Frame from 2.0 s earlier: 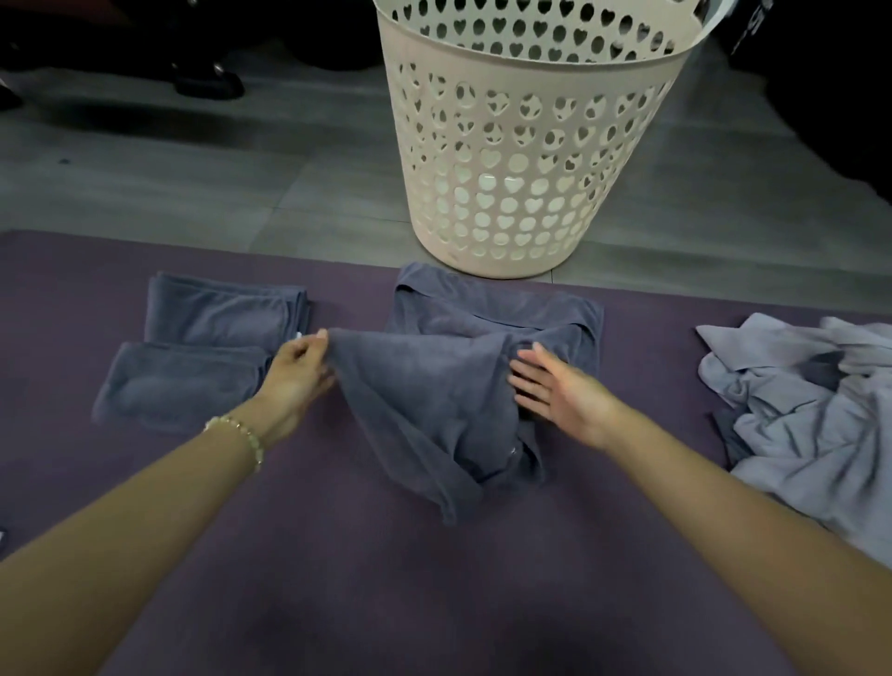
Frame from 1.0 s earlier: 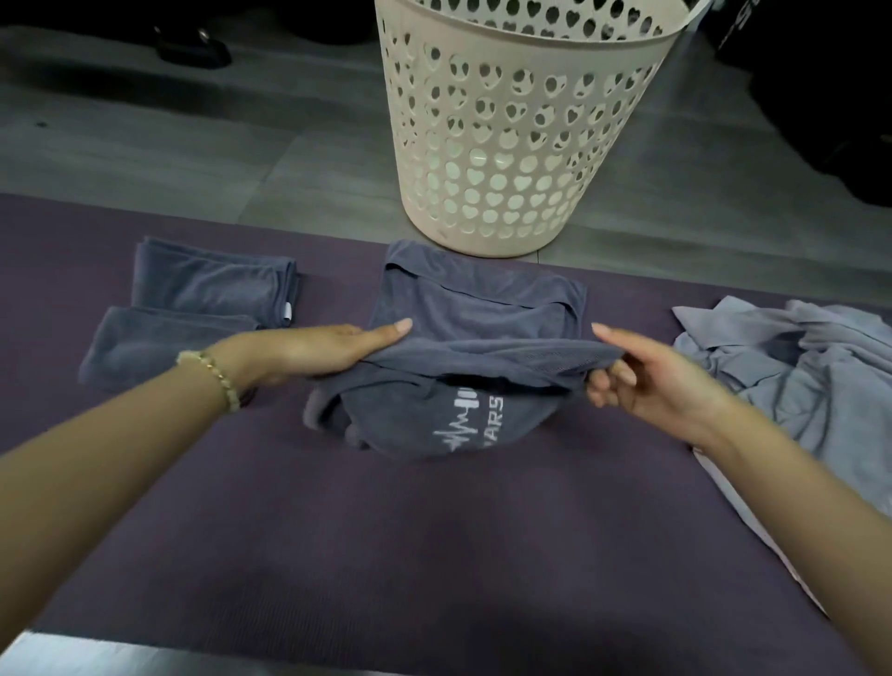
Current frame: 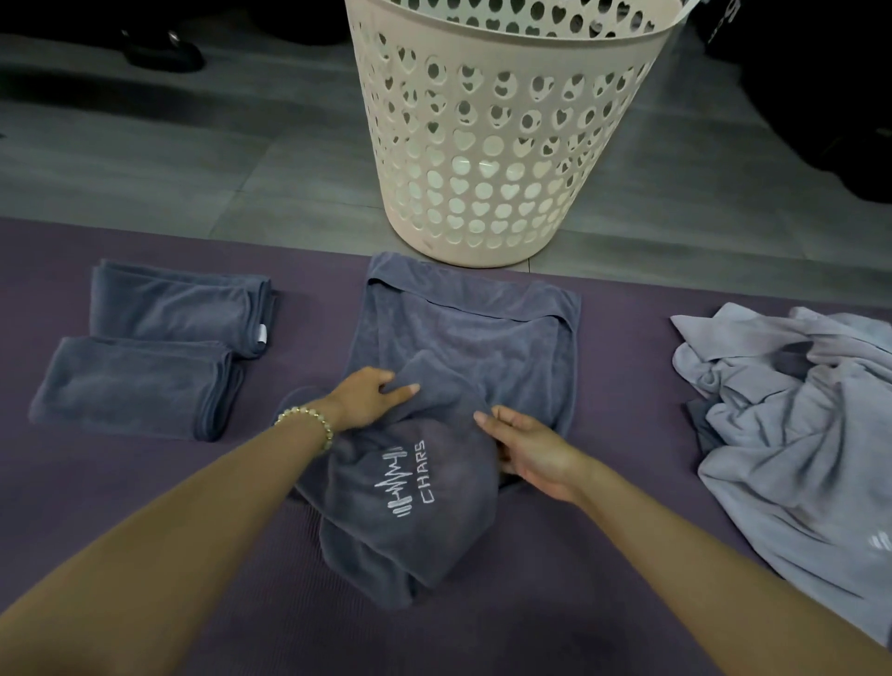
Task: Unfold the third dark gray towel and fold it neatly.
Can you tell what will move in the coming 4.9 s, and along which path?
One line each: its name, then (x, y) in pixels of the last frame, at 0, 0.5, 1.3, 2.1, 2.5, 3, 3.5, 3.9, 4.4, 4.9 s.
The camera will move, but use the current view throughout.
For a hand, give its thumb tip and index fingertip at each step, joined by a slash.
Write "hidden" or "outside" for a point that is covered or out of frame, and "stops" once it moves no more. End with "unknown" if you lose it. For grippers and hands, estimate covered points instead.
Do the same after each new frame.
dark gray towel with white logo: (446, 418) (425, 416) (438, 390) (437, 387) (460, 440) (461, 428) (453, 459) (459, 457) (457, 438) (466, 397)
left hand: (416, 383)/(393, 405) (305, 270)/(323, 286) (385, 287)/(336, 302) (294, 419)/(285, 422) (303, 495)/(289, 512) (301, 474)/(267, 499) (283, 521)/(272, 555) (335, 431)/(333, 453) (368, 321)/(365, 333) (363, 271)/(364, 260)
right hand: (472, 415)/(462, 424) (538, 517)/(520, 514) (568, 314)/(571, 321) (463, 465)/(462, 483) (611, 538)/(645, 572) (617, 513)/(616, 534) (608, 587)/(596, 578) (587, 468)/(578, 474) (554, 340)/(546, 350) (582, 297)/(583, 297)

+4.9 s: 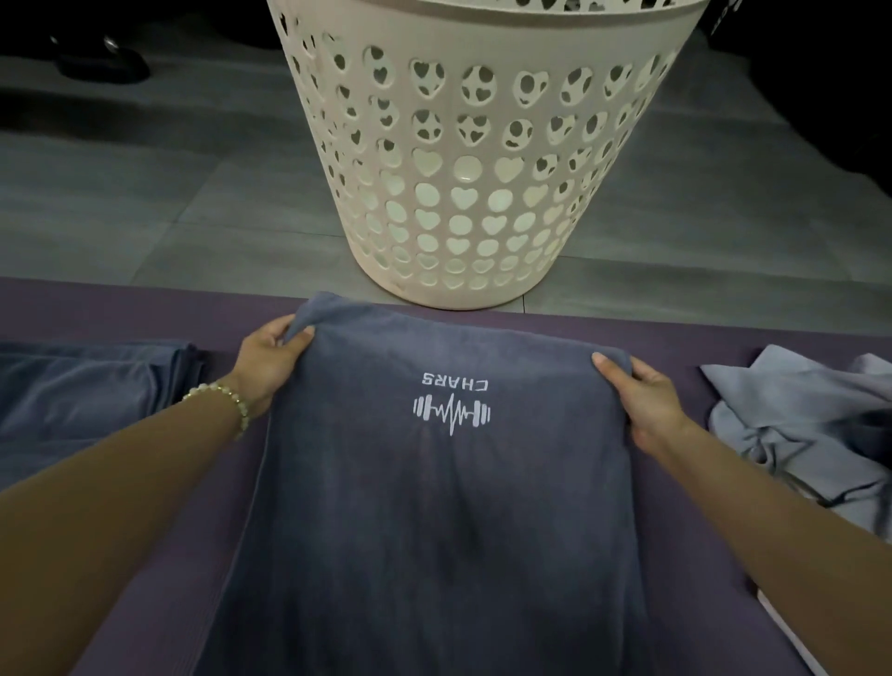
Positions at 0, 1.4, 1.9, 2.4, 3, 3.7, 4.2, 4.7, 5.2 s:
dark gray towel with white logo: (446, 495) (438, 576) (435, 585) (434, 587) (443, 476) (439, 485) (448, 620) (452, 621) (458, 528)
left hand: (311, 329)/(314, 313) outside outside outside (258, 532)/(226, 544) (274, 528)/(264, 541) (242, 633)/(206, 593) (281, 631)/(297, 586) (310, 428)/(307, 435)
right hand: (593, 355)/(594, 354) outside outside outside (626, 556)/(633, 564) (611, 547)/(610, 544) outside/(701, 673) (611, 623)/(625, 612) (617, 459)/(622, 468)

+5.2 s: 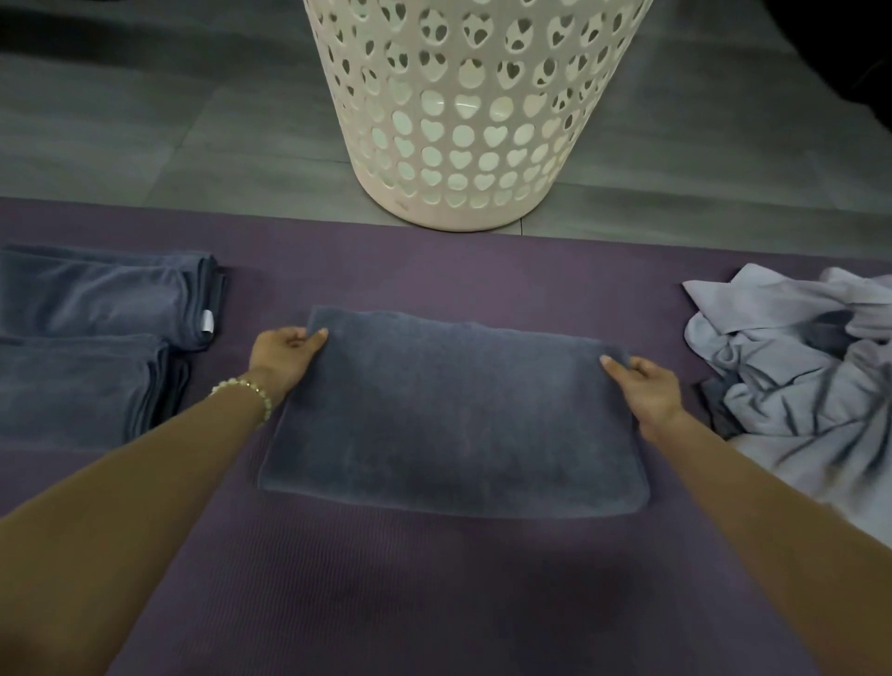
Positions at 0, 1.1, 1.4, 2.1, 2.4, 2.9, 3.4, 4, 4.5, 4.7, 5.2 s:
dark gray towel with white logo: (460, 415) (457, 413) (457, 418) (457, 417) (457, 417) (457, 417) (457, 417) (474, 417) (493, 421) (523, 416) (544, 415)
left hand: (327, 331)/(324, 339) (301, 422)/(304, 438) (301, 436)/(273, 466) (397, 427)/(378, 374) (341, 389)/(303, 355) (400, 354)/(391, 313) (313, 375)/(290, 340) (341, 419)/(332, 371) (368, 366)/(377, 338) (476, 390)/(471, 345) (521, 387)/(508, 337)
right hand: (600, 358)/(605, 366) (614, 445)/(615, 458) (618, 452)/(637, 476) (548, 465)/(564, 421) (587, 433)/(609, 385) (474, 361)/(483, 323) (587, 363)/(614, 334) (326, 394)/(326, 377) (455, 365)/(451, 338) (569, 396)/(571, 367) (604, 393)/(607, 388)

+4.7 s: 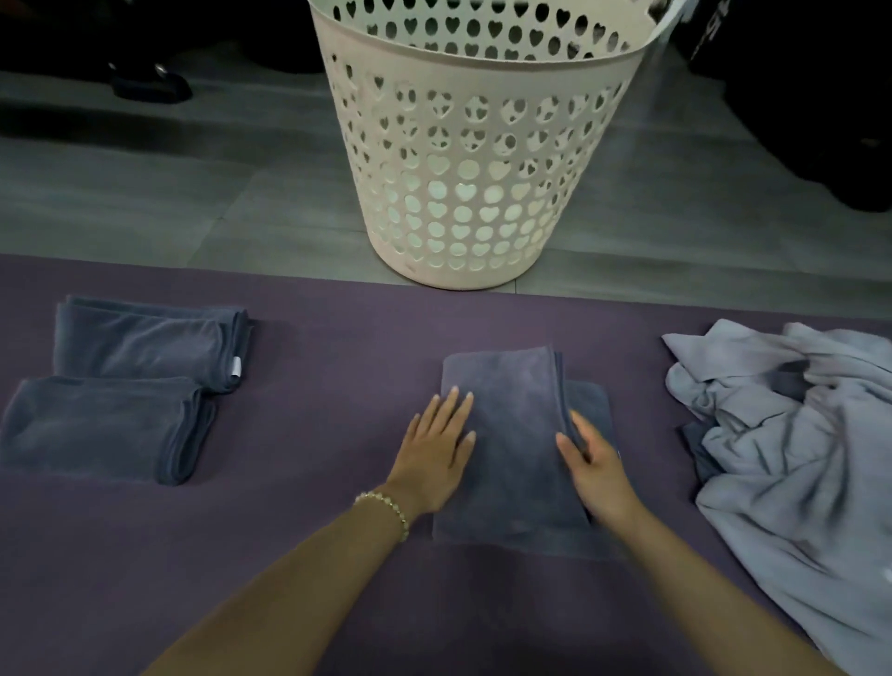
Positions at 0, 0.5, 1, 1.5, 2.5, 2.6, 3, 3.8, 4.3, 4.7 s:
dark gray towel with white logo: (516, 453) (536, 453) (542, 459) (541, 457) (541, 457) (541, 457) (541, 457) (531, 458) (523, 449) (494, 311)
left hand: (473, 427)/(468, 388) (513, 425)/(502, 381) (524, 430)/(517, 385) (526, 413)/(515, 375) (508, 473)/(492, 440) (511, 479)/(494, 440) (523, 476)/(470, 415) (485, 426)/(471, 443) (468, 397)/(472, 419) (429, 278)/(424, 295)
right hand: (557, 434)/(559, 409) (589, 433)/(593, 429) (598, 443)/(607, 443) (574, 441)/(575, 409) (527, 472)/(530, 452) (533, 486)/(542, 455) (595, 476)/(624, 447) (554, 437)/(580, 448) (570, 424)/(561, 435) (542, 311)/(541, 318)

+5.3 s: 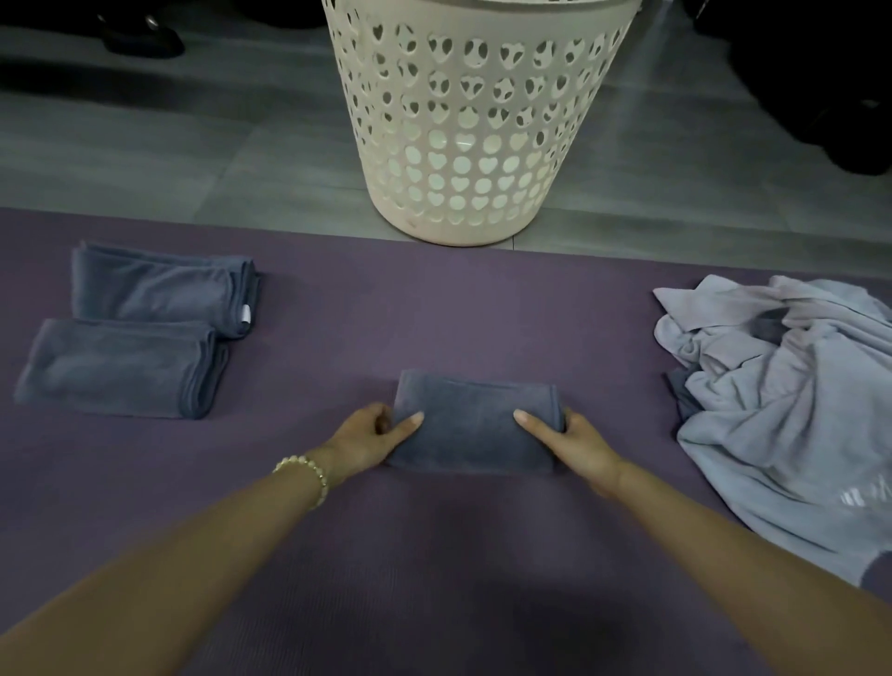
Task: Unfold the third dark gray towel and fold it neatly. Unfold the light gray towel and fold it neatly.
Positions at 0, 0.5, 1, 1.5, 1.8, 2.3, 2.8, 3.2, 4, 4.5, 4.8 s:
dark gray towel with white logo: (474, 425) (475, 429) (476, 428) (476, 428) (478, 428) (465, 420) (262, 351) (115, 267) (141, 277) (130, 272) (130, 272)
left hand: (421, 415)/(399, 430) (428, 373)/(417, 394) (457, 403)/(460, 374) (448, 384)/(442, 380) (438, 376)/(402, 364) (434, 367)/(428, 401) (216, 295)/(240, 332) (18, 238)/(59, 267) (67, 268)/(63, 284) (257, 195)/(221, 158) (538, 220)/(515, 187)
right hand: (514, 413)/(516, 412) (520, 390)/(522, 407) (505, 387)/(512, 360) (497, 394)/(500, 385) (509, 387)/(539, 379) (489, 403)/(501, 420) (326, 333)/(327, 341) (173, 251)/(193, 255) (192, 261)/(227, 276) (456, 233)/(468, 191) (692, 246)/(714, 195)

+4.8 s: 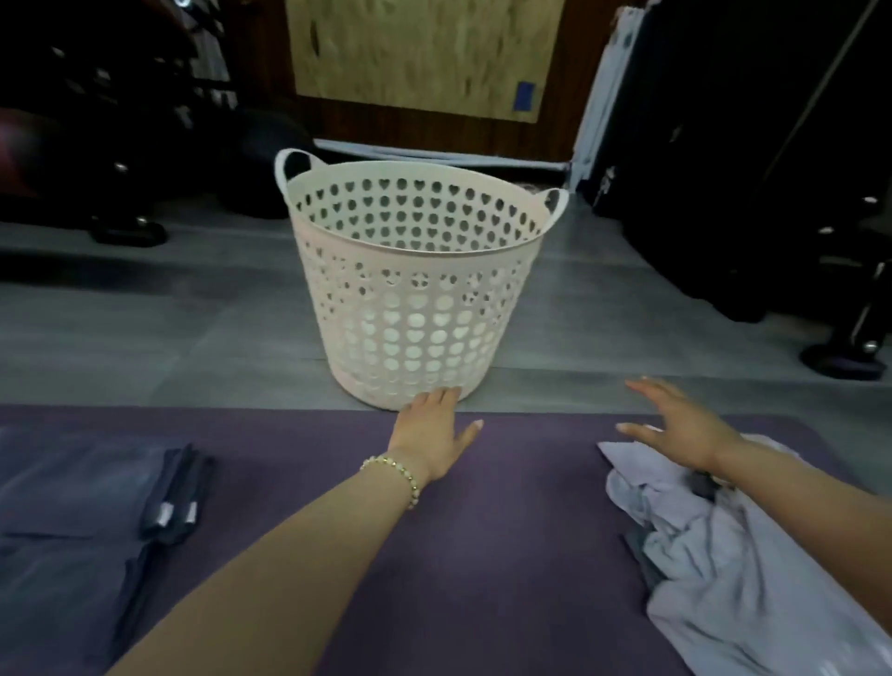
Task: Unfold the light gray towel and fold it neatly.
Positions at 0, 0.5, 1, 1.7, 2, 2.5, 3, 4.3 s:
light gray towel: (767, 585) (802, 602) (814, 611) (471, 607) (412, 612) (416, 633) (384, 628) (188, 408)
left hand: (480, 414)/(459, 380) (711, 532)/(685, 505) (735, 473)/(753, 508) (395, 477)/(390, 505) (323, 517)/(315, 528) (364, 515)/(374, 499) (343, 345)/(355, 360) outside/(275, 62)
right hand: (615, 428)/(623, 381) (770, 532)/(787, 509) (795, 475)/(746, 492) (506, 526)/(494, 544) (401, 558)/(411, 541) (372, 525)/(402, 559) (397, 510)/(434, 536) (224, 180)/(262, 188)

